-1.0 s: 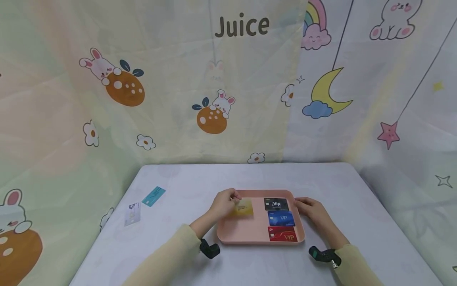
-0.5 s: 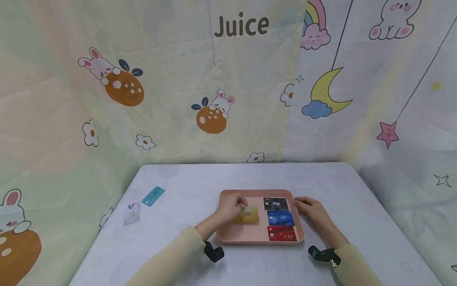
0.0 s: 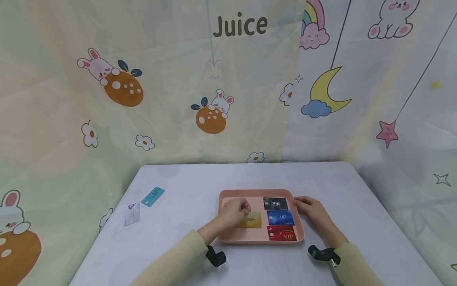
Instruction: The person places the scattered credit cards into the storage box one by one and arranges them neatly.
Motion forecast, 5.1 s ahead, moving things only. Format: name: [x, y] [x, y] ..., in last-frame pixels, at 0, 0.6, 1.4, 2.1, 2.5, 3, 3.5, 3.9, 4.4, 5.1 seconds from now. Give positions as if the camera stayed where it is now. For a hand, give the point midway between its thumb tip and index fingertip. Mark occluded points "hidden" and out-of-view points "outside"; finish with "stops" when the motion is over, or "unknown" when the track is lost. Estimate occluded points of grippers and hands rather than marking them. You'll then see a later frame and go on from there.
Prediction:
yellow card: [249, 220] [250, 223] [251, 231] stops
left hand: [250, 213] [252, 216] [253, 223] [253, 223] [253, 223] [251, 217] [244, 212] [229, 208] [207, 204] [171, 204]

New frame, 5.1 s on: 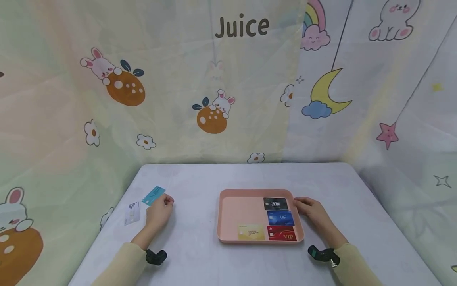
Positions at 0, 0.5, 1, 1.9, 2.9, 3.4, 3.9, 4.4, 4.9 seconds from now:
white and lavender card: [132, 213] [133, 212] [133, 210] [132, 210] [147, 199] [154, 196] [162, 197] [178, 195] [190, 195]
left hand: [172, 204] [145, 210] [134, 210] [129, 212] [146, 201] [152, 199] [163, 199] [178, 194] [191, 194]

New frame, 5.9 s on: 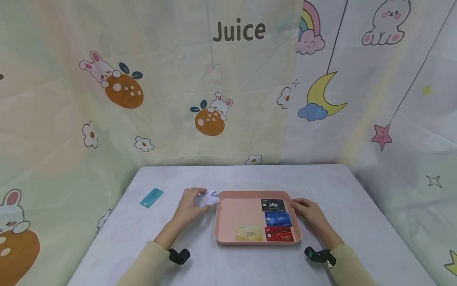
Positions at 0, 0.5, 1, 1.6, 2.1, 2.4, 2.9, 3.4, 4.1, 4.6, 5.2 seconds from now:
white and lavender card: [208, 199] [214, 199] [224, 202] [235, 206] [244, 210] [246, 213] [248, 217] stops
left hand: [209, 200] [216, 202] [225, 203] [236, 206] [245, 210] [249, 214] [251, 216] [251, 218] [251, 217] [249, 213] [234, 204]

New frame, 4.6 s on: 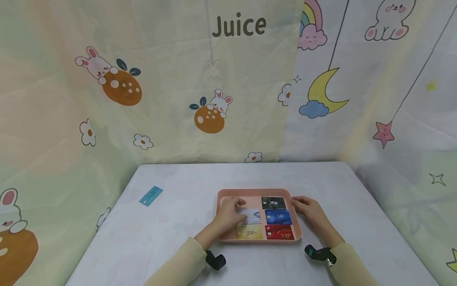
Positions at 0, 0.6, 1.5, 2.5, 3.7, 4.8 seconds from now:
left hand: [249, 211] [234, 203] [192, 197] [144, 202] [141, 205] [144, 195]

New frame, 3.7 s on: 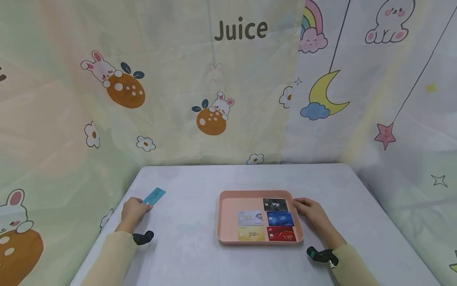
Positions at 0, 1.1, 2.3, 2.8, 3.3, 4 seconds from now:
teal card: [154, 198] [158, 193] [177, 190] [189, 191] [200, 190] [218, 194]
left hand: [144, 206] [146, 197] [166, 192] [178, 191] [188, 190] [208, 193]

